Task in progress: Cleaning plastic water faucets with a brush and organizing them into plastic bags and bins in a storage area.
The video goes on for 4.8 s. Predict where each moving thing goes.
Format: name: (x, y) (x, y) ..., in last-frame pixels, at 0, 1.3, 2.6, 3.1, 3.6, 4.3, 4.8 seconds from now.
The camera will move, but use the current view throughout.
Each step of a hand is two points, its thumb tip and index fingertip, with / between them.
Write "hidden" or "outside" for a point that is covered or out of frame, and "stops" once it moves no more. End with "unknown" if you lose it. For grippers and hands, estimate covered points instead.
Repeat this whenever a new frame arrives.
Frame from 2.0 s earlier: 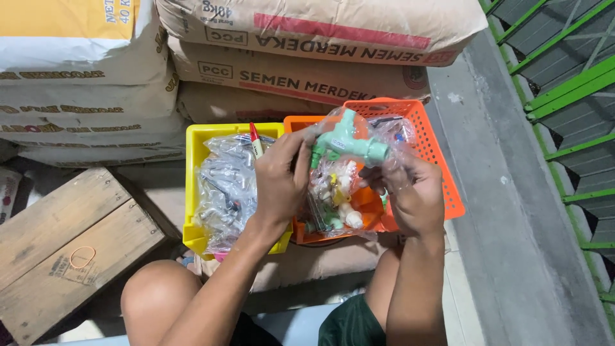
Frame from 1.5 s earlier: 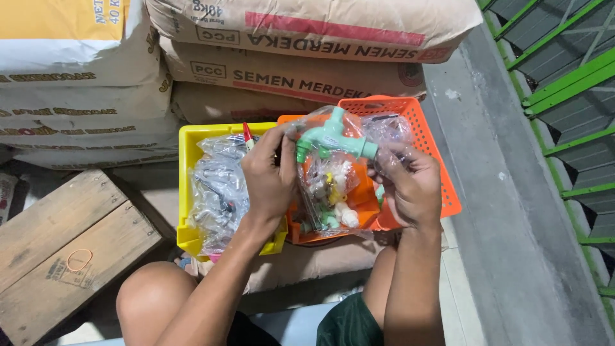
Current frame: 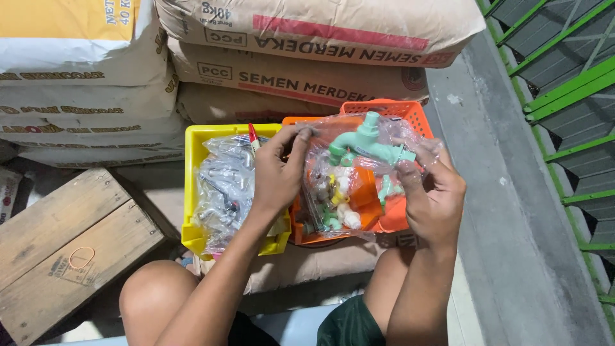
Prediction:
mint green plastic faucet: (367, 144) (373, 169) (392, 190) (461, 186) (351, 157) (259, 108) (257, 112)
clear plastic bag: (354, 159) (350, 177) (347, 191) (358, 197) (318, 185) stops
paintbrush with red-tipped cream handle: (256, 144) (256, 144) (256, 144) (256, 144) (256, 144) (256, 144) (288, 180)
left hand: (304, 133)/(316, 131) (353, 191)/(350, 142) (346, 177)/(352, 154) (341, 204)/(355, 168) (322, 167)/(324, 136) (244, 111)/(252, 102) (225, 100)/(247, 100)
right hand: (396, 162)/(392, 145) (400, 163)/(392, 156) (378, 169)/(375, 176) (465, 156)/(476, 140) (387, 138)/(384, 126) (261, 189)/(279, 186) (301, 176)/(301, 169)

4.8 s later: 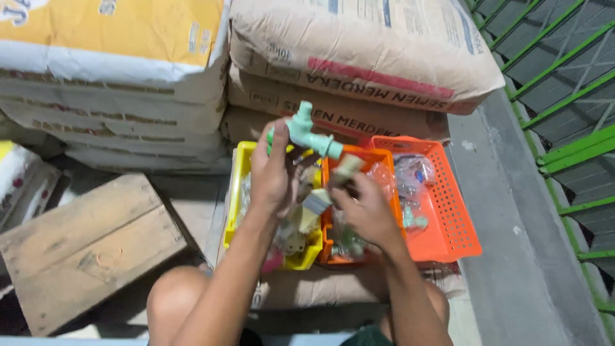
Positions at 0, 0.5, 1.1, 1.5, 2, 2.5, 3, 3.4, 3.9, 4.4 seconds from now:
mint green plastic faucet: (303, 135) (342, 150) (361, 163) (371, 172) (370, 187) (374, 169) (384, 169) (393, 163) (404, 171) (407, 194)
paintbrush with red-tipped cream handle: (327, 192) (453, 176) (468, 174) (388, 192) (379, 212) (356, 167) (332, 136) (345, 140) (318, 118) (342, 145)
left hand: (279, 122)/(295, 124) (333, 142)/(326, 137) (352, 151)/(347, 140) (367, 166)/(358, 152) (370, 184)/(391, 178) (333, 150)/(332, 141) (305, 126)/(293, 112) (341, 148)/(345, 136) (301, 117)/(306, 110) (316, 141)/(324, 137)
right hand: (331, 192)/(330, 186) (463, 187)/(436, 179) (463, 183)/(436, 181) (382, 189)/(368, 176) (389, 189)/(363, 209) (389, 175)/(385, 180) (383, 180)/(371, 172) (397, 175)/(398, 161) (420, 175)/(416, 172) (406, 205)/(404, 189)

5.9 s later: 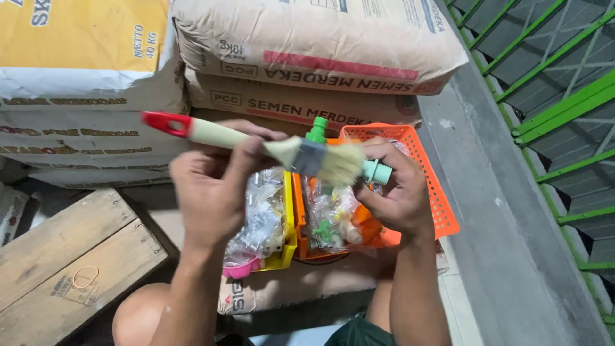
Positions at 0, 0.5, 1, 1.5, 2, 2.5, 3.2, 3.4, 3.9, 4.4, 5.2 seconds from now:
mint green plastic faucet: (354, 165) (362, 174) (368, 167) (371, 168) (371, 165) (375, 155) (355, 163) (342, 166) (343, 160) (366, 148) (357, 149)
paintbrush with red-tipped cream handle: (258, 143) (262, 139) (285, 152) (271, 150) (234, 131) (274, 153) (262, 143) (244, 132) (283, 159) (316, 181) (296, 171)
left hand: (260, 144)/(267, 131) (260, 135)/(266, 125) (297, 156)/(308, 138) (288, 152)/(296, 142) (253, 129)/(260, 115) (285, 158)/(294, 143) (268, 145)/(277, 134) (258, 132)/(265, 122) (306, 167)/(314, 146) (327, 194)/(349, 167) (301, 187)/(329, 155)
right hand: (351, 188)/(353, 160) (361, 187)/(363, 164) (366, 177)/(370, 156) (367, 180)/(371, 159) (386, 174)/(379, 154) (374, 158)/(352, 145) (349, 172)/(349, 156) (344, 176)/(344, 156) (343, 170)/(346, 150) (359, 159)/(363, 140) (359, 163)/(362, 144)

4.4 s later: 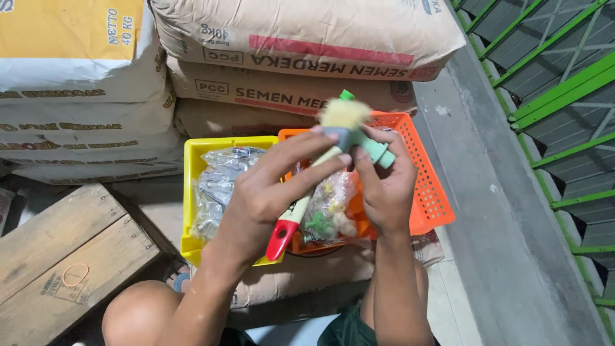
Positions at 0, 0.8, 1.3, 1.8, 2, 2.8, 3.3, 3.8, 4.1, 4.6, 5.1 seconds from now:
mint green plastic faucet: (365, 142) (356, 143) (352, 141) (363, 129) (367, 119) (394, 122) (389, 137) (358, 131) (365, 134) (348, 152) (343, 157)
paintbrush with red-tipped cream handle: (312, 178) (291, 168) (301, 190) (277, 154) (285, 156) (297, 148) (283, 154) (274, 164) (270, 151) (264, 155) (267, 159)
left hand: (324, 191)/(348, 163) (296, 185)/(327, 151) (302, 210)/(338, 171) (300, 161)/(313, 136) (303, 160)/(316, 141) (312, 155)/(321, 137) (299, 162)/(315, 149) (293, 173)/(306, 160) (287, 156)/(297, 140) (284, 161)/(296, 141) (286, 168)/(292, 145)
right hand: (358, 153)/(362, 133) (358, 158)/(360, 138) (358, 165)/(361, 146) (376, 148)/(369, 130) (386, 141)/(372, 129) (388, 141)/(371, 126) (394, 141)/(372, 135) (357, 177)/(342, 139) (373, 149)/(357, 143) (343, 163)/(342, 162) (337, 170)/(349, 156)

